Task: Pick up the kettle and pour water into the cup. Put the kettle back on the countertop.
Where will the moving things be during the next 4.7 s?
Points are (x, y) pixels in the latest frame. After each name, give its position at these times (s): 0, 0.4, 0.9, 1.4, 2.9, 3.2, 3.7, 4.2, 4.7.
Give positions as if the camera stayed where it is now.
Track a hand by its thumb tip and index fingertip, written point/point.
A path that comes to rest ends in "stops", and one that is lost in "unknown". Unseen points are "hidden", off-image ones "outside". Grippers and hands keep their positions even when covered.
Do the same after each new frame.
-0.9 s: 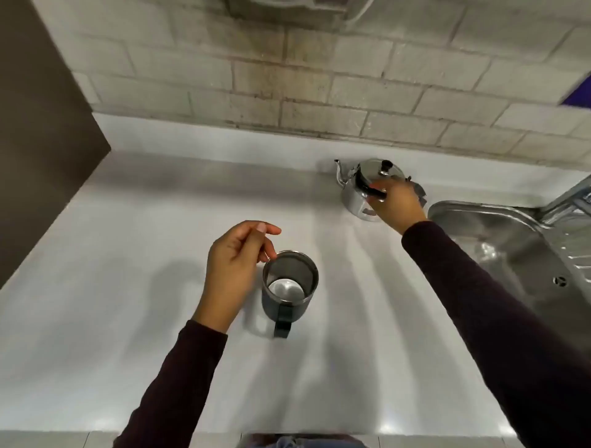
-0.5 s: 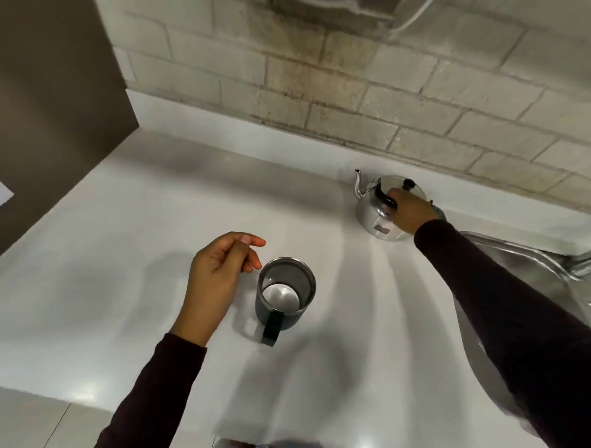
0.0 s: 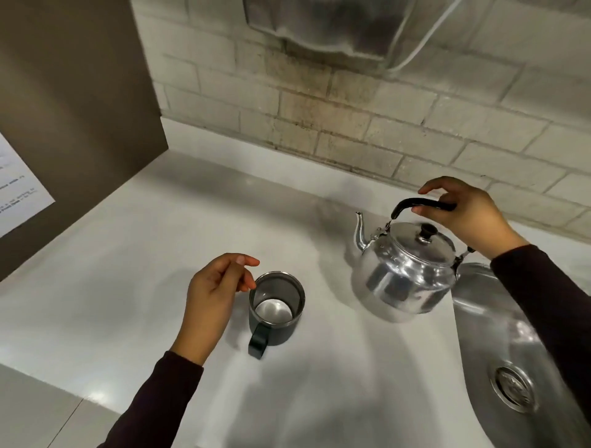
silver kettle with black handle: (408, 268) (438, 320) (427, 315) (436, 320) (459, 339) (456, 336) (441, 351) (446, 278) (401, 235)
left hand: (237, 258)/(258, 264) (246, 272)/(269, 279) (232, 281)/(256, 287) (225, 275)/(247, 281) (228, 263)/(250, 271) (230, 262)/(250, 269) (259, 251)/(279, 260) (317, 253)/(337, 263) (319, 244)/(339, 252)
right hand: (410, 207)/(418, 198) (402, 249)/(387, 229) (345, 264)/(344, 252) (347, 264)/(357, 251) (351, 270)/(355, 253) (346, 265)/(349, 253) (418, 287)/(417, 268) (469, 214)/(485, 215) (398, 196)/(420, 202)

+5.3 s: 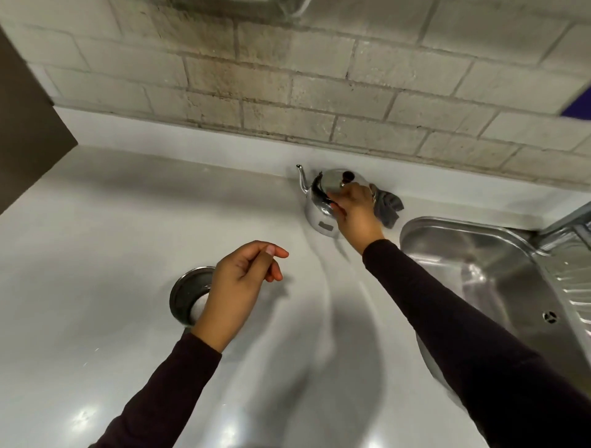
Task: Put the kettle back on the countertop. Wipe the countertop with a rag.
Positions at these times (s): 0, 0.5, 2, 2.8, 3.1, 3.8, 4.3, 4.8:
dark green steel mug: (193, 297) (193, 297) (205, 306) (146, 290) (132, 289) (165, 283) (201, 292) (187, 295)
gray rag: (387, 206) (389, 210) (266, 329) (231, 340) (221, 281) (231, 346) (241, 334) (290, 332)
left hand: (267, 249)/(287, 255) (310, 285)/(329, 294) (203, 329)/(201, 358) (145, 314)/(133, 345) (131, 315)/(116, 349) (162, 309)/(151, 341) (199, 315)/(186, 344) (165, 287)/(170, 311)
right hand: (337, 209)/(329, 198) (393, 201)/(392, 193) (273, 317)/(274, 288) (251, 339)/(236, 315) (247, 262)/(243, 247) (254, 349)/(239, 330) (256, 339)/(247, 315) (306, 335)/(305, 312)

